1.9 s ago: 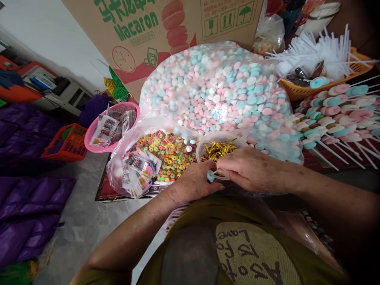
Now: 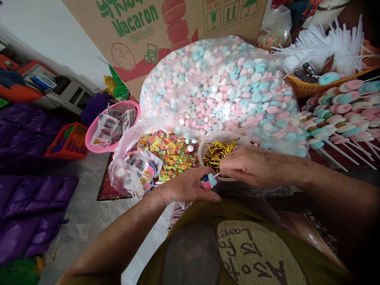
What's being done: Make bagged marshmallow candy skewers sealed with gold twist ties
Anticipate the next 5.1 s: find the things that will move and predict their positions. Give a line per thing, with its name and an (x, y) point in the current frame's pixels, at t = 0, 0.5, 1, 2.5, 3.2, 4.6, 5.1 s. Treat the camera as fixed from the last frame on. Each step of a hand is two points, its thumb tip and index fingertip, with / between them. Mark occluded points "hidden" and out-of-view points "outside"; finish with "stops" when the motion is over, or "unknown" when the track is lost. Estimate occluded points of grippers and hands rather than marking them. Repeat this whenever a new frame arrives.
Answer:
marshmallow candy skewer: (209, 181) (206, 189) (213, 186) (197, 193) (199, 175) (194, 161) (179, 203)
clear printed candy bag: (207, 183) (203, 192) (210, 188) (197, 195) (199, 178) (194, 163) (178, 204)
left hand: (219, 198)/(215, 181) (204, 218)/(221, 198) (216, 205)/(218, 195) (195, 153)/(214, 157) (200, 161)/(200, 162) (201, 169)/(207, 177) (202, 187)/(200, 196)
right hand: (223, 170)/(238, 177) (236, 169)/(246, 179) (241, 171)/(256, 179) (208, 172)/(207, 175) (223, 158)/(230, 165) (193, 163)/(200, 170) (203, 184)/(196, 180)

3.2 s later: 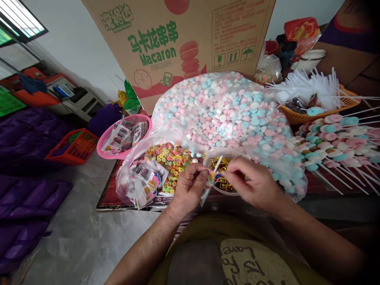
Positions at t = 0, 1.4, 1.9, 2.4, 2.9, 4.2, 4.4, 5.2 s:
marshmallow candy skewer: (207, 185) (202, 173) (185, 213) (211, 190) (192, 199) (210, 191) (207, 192) (210, 192)
clear printed candy bag: (207, 188) (202, 175) (184, 214) (188, 208) (191, 203) (209, 194) stops
gold twist tie: hidden hidden hidden hidden hidden (217, 164) (216, 163) (216, 176)
left hand: (209, 172)/(207, 174) (209, 180)/(213, 188) (208, 198)/(205, 208) (204, 193)/(209, 192) (199, 177)/(198, 178) (216, 175)/(215, 173) (214, 174)/(215, 173) (219, 174)/(221, 174)
right hand: (228, 171)/(235, 178) (201, 174)/(206, 181) (209, 195)/(202, 192) (215, 180)/(222, 191) (212, 163)/(215, 168) (221, 153)/(218, 153) (224, 156)/(222, 154) (214, 174)/(219, 179)

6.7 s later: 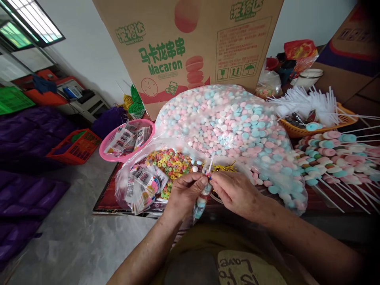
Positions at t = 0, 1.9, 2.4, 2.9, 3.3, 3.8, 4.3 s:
marshmallow candy skewer: (202, 199) (228, 145) hidden hidden hidden hidden hidden
clear printed candy bag: (201, 203) (228, 143) hidden hidden hidden hidden hidden
clear printed candy bag: hidden hidden hidden hidden (143, 188) (191, 180) (225, 183)
left hand: (209, 180)/(207, 182) (237, 177)/(237, 186) (245, 240)/(247, 243) (133, 194)/(136, 189) (130, 186)/(133, 187) (179, 202)/(170, 176) (228, 196)/(220, 188)
right hand: (213, 182)/(211, 189) (254, 204)/(245, 204) (201, 210)/(198, 198) (178, 202)/(180, 200) (149, 198)/(152, 201) (187, 181)/(190, 187) (235, 185)/(240, 194)

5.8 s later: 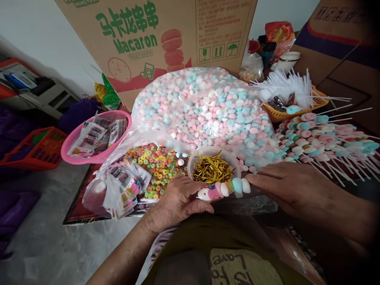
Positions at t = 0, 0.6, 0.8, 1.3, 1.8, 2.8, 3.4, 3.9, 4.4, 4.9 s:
clear printed candy bag: (207, 194) (209, 199) (211, 204) (204, 193) (207, 211) (177, 238) (178, 217) (178, 201) (183, 211) (183, 209)
marshmallow candy skewer: (227, 188) (219, 197) (216, 202) (206, 193) (207, 209) (178, 236) (193, 179) (179, 195) (184, 208) (184, 204)
gold twist tie: hidden hidden hidden hidden hidden hidden hidden (190, 171) (189, 185) (188, 188)
left hand: (215, 212)/(209, 193) (219, 213)/(214, 197) (226, 215)/(220, 203) (214, 217)/(208, 173) (215, 208)/(212, 217) (207, 217)/(200, 228) (191, 189)/(196, 187) (184, 175)/(186, 177) (189, 187)/(194, 196) (186, 185)/(189, 191)
right hand: (262, 180)/(250, 183) (247, 191)/(240, 198) (234, 196)/(233, 203) (225, 192)/(226, 198) (222, 189)/(208, 173) (205, 216)/(197, 209) (203, 161)/(209, 174) (195, 170)/(192, 175) unknown

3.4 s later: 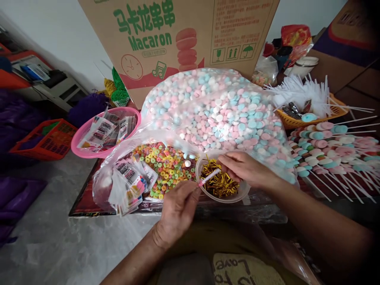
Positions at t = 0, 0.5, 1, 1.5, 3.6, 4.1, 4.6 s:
clear printed candy bag: (186, 219) (187, 203) (192, 214) (193, 212) hidden hidden hidden
marshmallow candy skewer: (203, 181) (188, 197) (193, 211) (194, 207) hidden hidden hidden
gold twist tie: hidden (201, 173) (199, 187) (198, 191) hidden hidden hidden
left hand: (200, 191)/(206, 190) (194, 177)/(196, 179) (200, 190)/(204, 200) (197, 187)/(198, 194) (258, 226)/(250, 228) (132, 179)/(134, 172) (139, 164)/(144, 165)
right hand: (214, 164)/(219, 178) (207, 173)/(202, 178) unknown

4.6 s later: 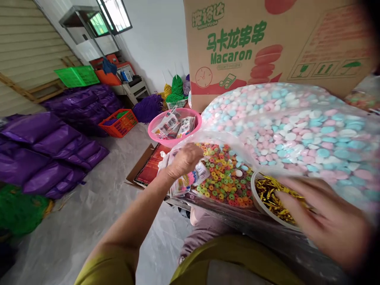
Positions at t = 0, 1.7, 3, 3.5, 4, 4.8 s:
clear printed candy bag: (193, 173) (303, 185) (313, 195) (306, 202) (297, 220) (282, 211)
marshmallow candy skewer: hidden (364, 194) (374, 213) (354, 219) (317, 227) (296, 215)
left hand: (202, 158)/(204, 160) (285, 190)/(292, 185) (290, 199)/(300, 195) (289, 202)/(289, 197) (324, 251)/(300, 229) (284, 220)/(266, 202)

